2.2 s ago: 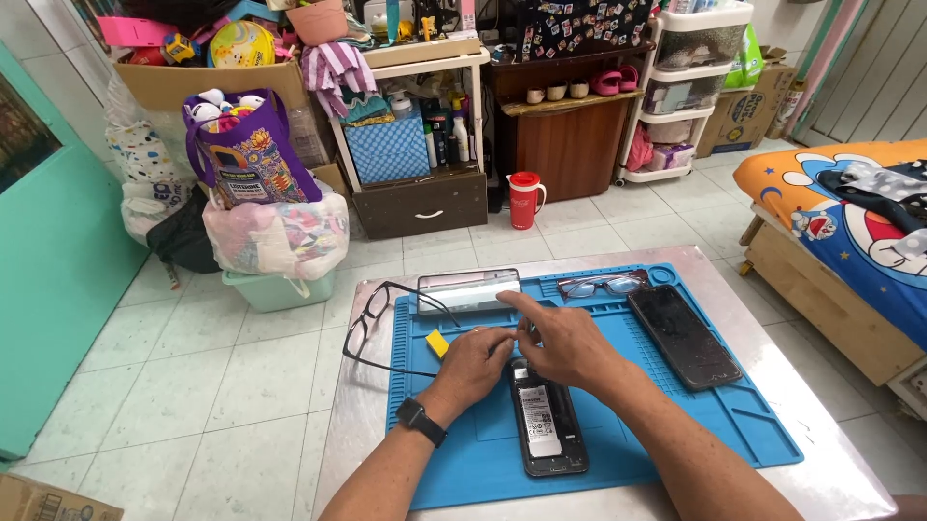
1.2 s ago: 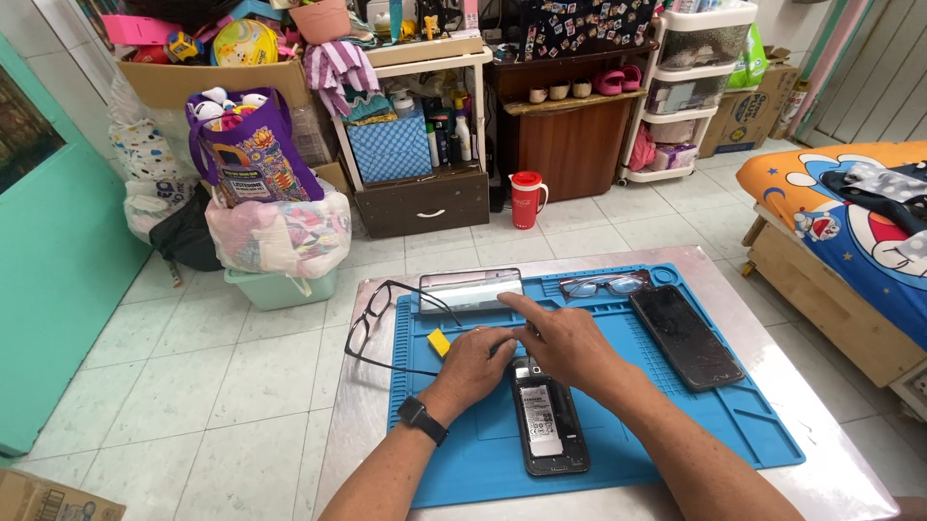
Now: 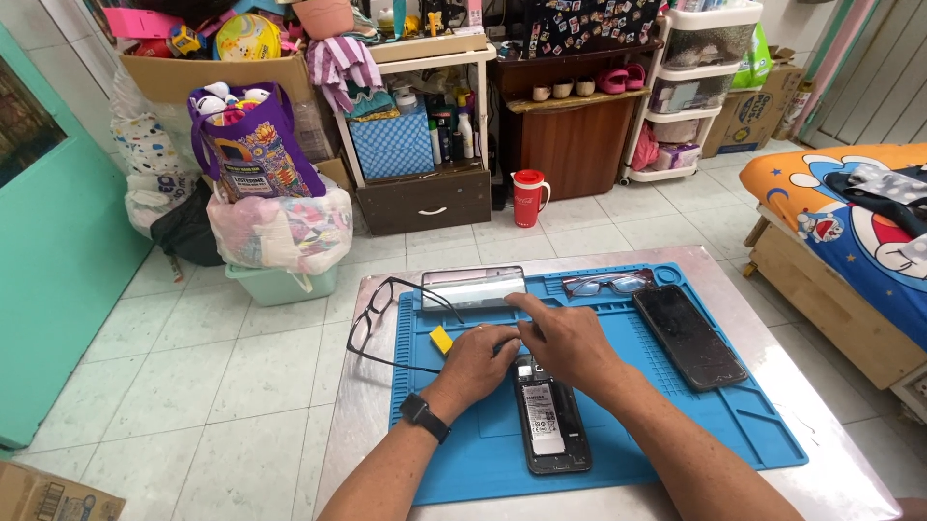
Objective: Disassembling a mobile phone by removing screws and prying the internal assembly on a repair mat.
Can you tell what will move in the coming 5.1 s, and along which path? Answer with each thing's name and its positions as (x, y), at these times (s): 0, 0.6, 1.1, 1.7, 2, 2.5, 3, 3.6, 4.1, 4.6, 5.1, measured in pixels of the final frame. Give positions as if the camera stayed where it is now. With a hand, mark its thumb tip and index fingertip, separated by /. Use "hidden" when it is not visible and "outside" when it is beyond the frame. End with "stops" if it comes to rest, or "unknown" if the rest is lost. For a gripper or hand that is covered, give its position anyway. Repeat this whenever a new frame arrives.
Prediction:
right hand: (528, 324)/(508, 296) (526, 334)/(495, 299) (524, 336)/(489, 297) (528, 327)/(511, 291) (528, 330)/(509, 296) (528, 329)/(511, 295) (524, 327)/(512, 295) (523, 328)/(512, 296) (517, 335)/(501, 299) stops

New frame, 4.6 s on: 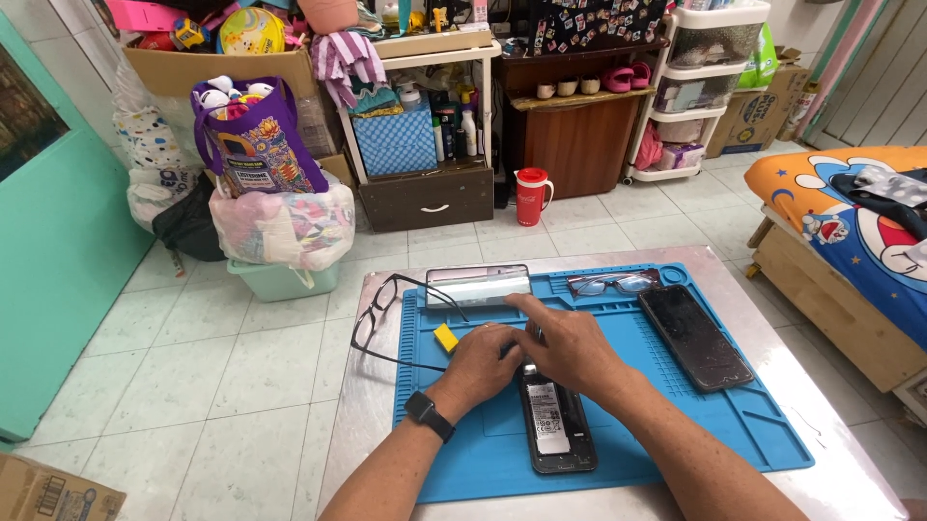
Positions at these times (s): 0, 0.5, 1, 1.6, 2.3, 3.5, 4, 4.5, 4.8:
left hand: (520, 345)/(526, 350) (520, 344)/(528, 351) (520, 346)/(527, 353) (519, 347)/(526, 356) (522, 347)/(540, 321) (515, 342)/(521, 361) stops

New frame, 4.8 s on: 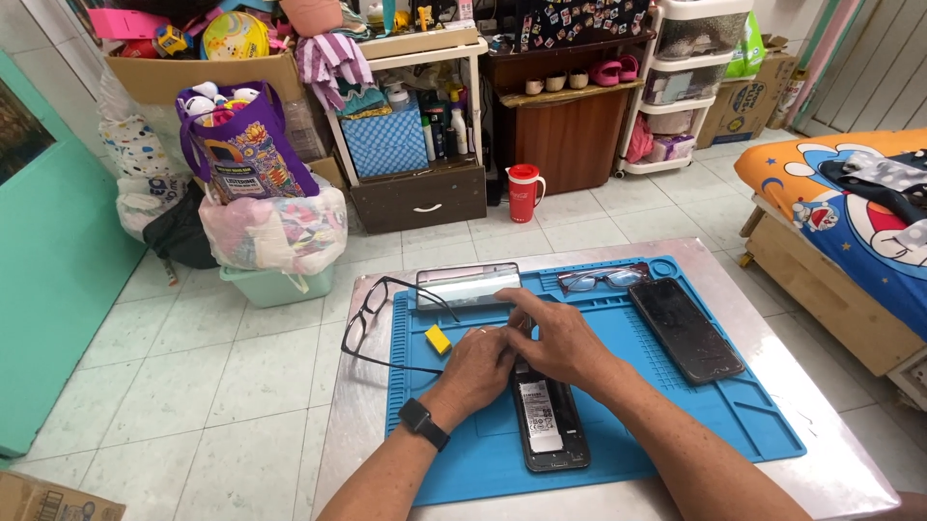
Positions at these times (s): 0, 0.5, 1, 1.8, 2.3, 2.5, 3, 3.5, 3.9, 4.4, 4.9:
left hand: (508, 344)/(512, 363) (509, 344)/(515, 357) (509, 344)/(520, 344) (507, 346)/(524, 343) (511, 348)/(528, 343) (507, 348)/(527, 341) (511, 346)/(530, 353) (511, 345)/(525, 357) (512, 347)/(531, 351) stops
right hand: (511, 330)/(492, 291) (511, 330)/(496, 292) (519, 325)/(499, 294) (523, 320)/(514, 291) (526, 321)/(504, 295) (523, 326)/(501, 297) (526, 322)/(505, 296) (523, 327)/(499, 299) (528, 321)/(508, 293) stops

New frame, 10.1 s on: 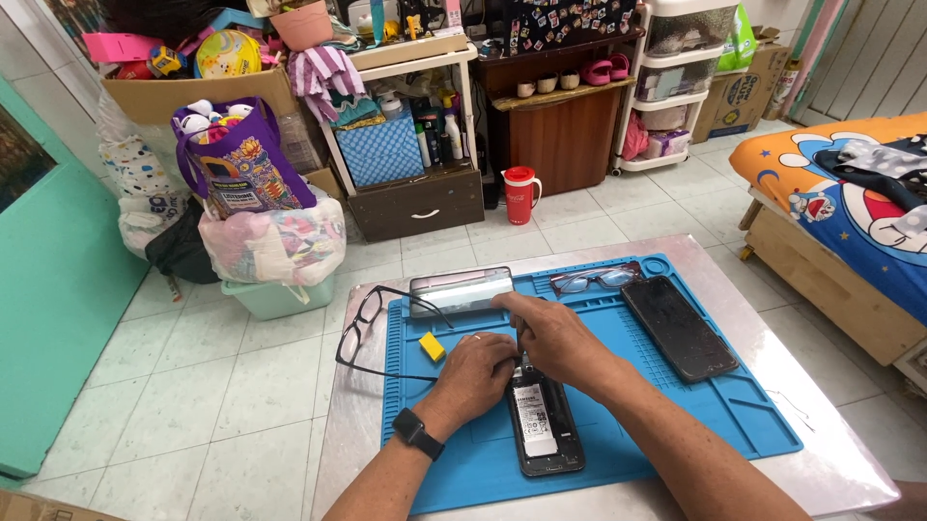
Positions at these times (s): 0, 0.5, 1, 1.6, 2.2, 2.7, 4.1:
right hand: (532, 329)/(491, 300) (536, 330)/(491, 303) (530, 330)/(495, 315) (535, 333)/(501, 309) (537, 331)/(503, 308) (535, 334)/(501, 308) (531, 334)/(499, 319)

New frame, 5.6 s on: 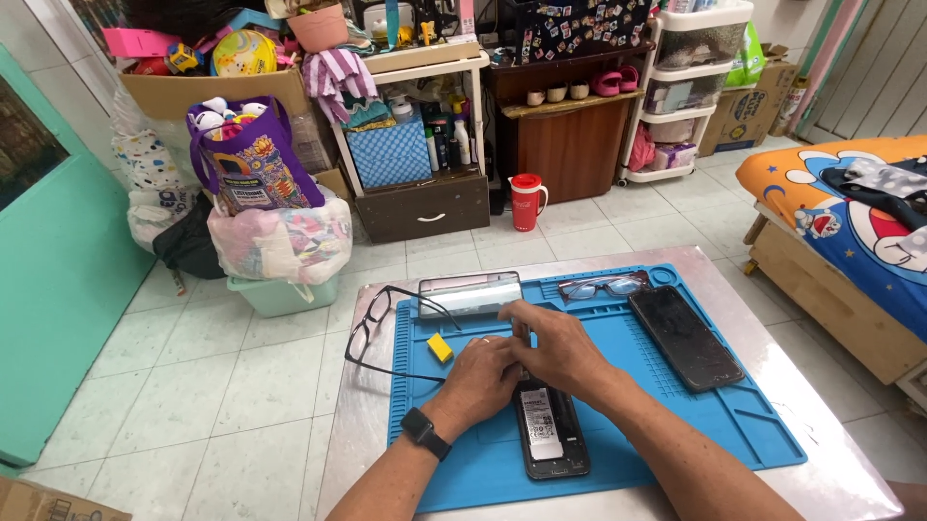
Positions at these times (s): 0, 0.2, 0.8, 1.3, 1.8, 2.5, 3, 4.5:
small precision screwdriver: (521, 334) (528, 334) (538, 334) (528, 329) (532, 334) (533, 331) (533, 331) (541, 351)
right hand: (517, 337)/(511, 334) (512, 333)/(518, 337) (524, 320)/(525, 320) (509, 330)/(506, 313) (525, 327)/(513, 313) (519, 328)/(509, 309) (524, 331)/(511, 304) (540, 348)/(521, 323)

